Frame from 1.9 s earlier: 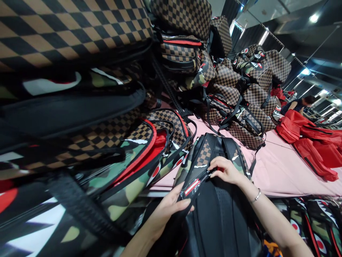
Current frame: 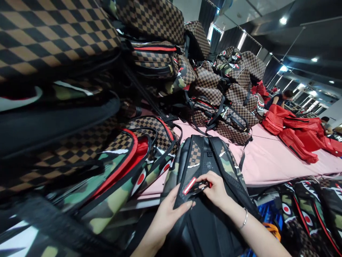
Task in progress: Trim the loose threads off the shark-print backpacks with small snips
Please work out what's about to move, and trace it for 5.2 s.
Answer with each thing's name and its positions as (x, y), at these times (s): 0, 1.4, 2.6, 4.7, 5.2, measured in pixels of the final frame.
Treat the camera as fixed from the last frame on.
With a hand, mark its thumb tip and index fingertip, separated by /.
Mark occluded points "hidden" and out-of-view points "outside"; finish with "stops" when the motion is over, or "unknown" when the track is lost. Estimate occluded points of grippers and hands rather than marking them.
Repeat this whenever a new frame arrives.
checkered and camouflage shark-print backpack with black back panel: (207, 200) (209, 204) (206, 203) (255, 197) (239, 198)
small red-handled thread snips: (204, 185) hidden (187, 177) (260, 210) (253, 221)
left hand: (193, 200)/(188, 183) (194, 192)/(189, 183) (172, 179)/(174, 181) unknown

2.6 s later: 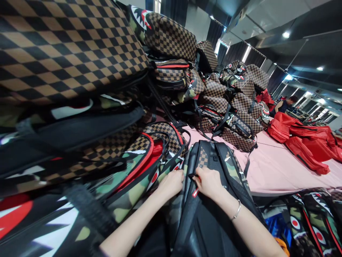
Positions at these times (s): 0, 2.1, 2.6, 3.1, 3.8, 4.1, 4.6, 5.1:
checkered and camouflage shark-print backpack with black back panel: (211, 203) (260, 202) (243, 201) (218, 200) (218, 199) (218, 198) (223, 199) (221, 197)
small red-handled thread snips: (194, 178) (265, 217) (257, 226) (245, 239) (240, 238) (245, 231) (251, 218) (243, 222)
right hand: (195, 178)/(197, 176) (259, 225)/(261, 216) unknown

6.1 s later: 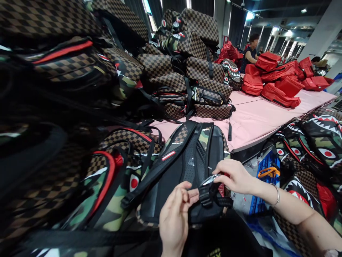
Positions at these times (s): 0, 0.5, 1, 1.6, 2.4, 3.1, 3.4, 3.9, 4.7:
small red-handled thread snips: (213, 178) (213, 211) (215, 208) (214, 179) (214, 182) (223, 206) (230, 198) (227, 198) (233, 183)
left hand: (182, 188)/(189, 196) (207, 180)/(197, 192) (194, 176)/(187, 172) (198, 178)/(192, 175) (201, 177)/(195, 175) (205, 180)/(200, 189) (206, 183)/(200, 183) (210, 193)/(210, 195) (210, 192)/(213, 194)
right hand: (213, 182)/(215, 179) (207, 206)/(214, 210) (211, 216)/(213, 188) (217, 180)/(216, 180) (218, 183)/(217, 181) (216, 191)/(215, 198) (223, 184)/(219, 191) (219, 188)/(216, 194) (231, 188)/(230, 181)

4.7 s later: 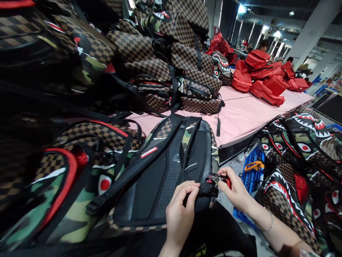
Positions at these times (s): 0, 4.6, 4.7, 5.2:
small red-handled thread snips: (220, 178) (200, 176) (200, 177) (195, 192)
right hand: (218, 184)/(217, 178) (190, 182)/(195, 186) (187, 185)/(192, 188) (200, 195)/(197, 189)

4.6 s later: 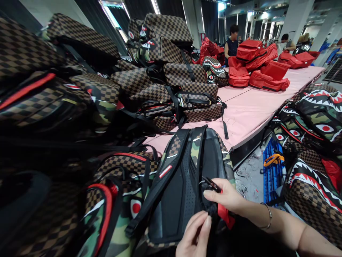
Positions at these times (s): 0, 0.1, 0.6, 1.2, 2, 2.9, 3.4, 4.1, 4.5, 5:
small red-handled thread snips: (213, 186) (213, 187) (211, 202) (219, 204) (230, 185) (230, 191) (224, 207) (216, 173) (213, 177) (216, 182)
right hand: (203, 194)/(210, 196) (201, 197)/(208, 198) (217, 204)/(213, 199) (217, 209)/(213, 205) (227, 187)/(227, 189) (228, 190)/(222, 191) (215, 197)/(215, 198) (210, 185)/(217, 187) (207, 187)/(213, 191) (208, 187)/(214, 187)

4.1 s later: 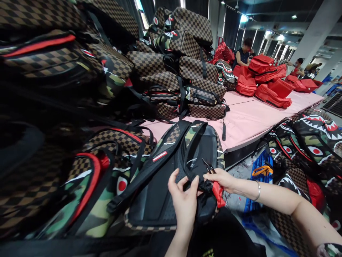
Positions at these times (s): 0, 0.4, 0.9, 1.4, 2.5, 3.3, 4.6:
small red-handled thread snips: (209, 168) (206, 171) (208, 177) (215, 190) (222, 198) (222, 199) (223, 188)
left hand: (198, 178)/(185, 171) (205, 192)/(201, 189) (204, 198)/(204, 191) (204, 198)/(204, 189) (206, 199)/(205, 190) (209, 201)/(207, 195) (209, 200)/(207, 191)
right hand: (203, 178)/(208, 182) (199, 180)/(204, 185) (199, 181)/(204, 182) (218, 189)/(217, 191) (218, 202)/(218, 200) (217, 205)/(216, 201) (217, 194)/(216, 190)

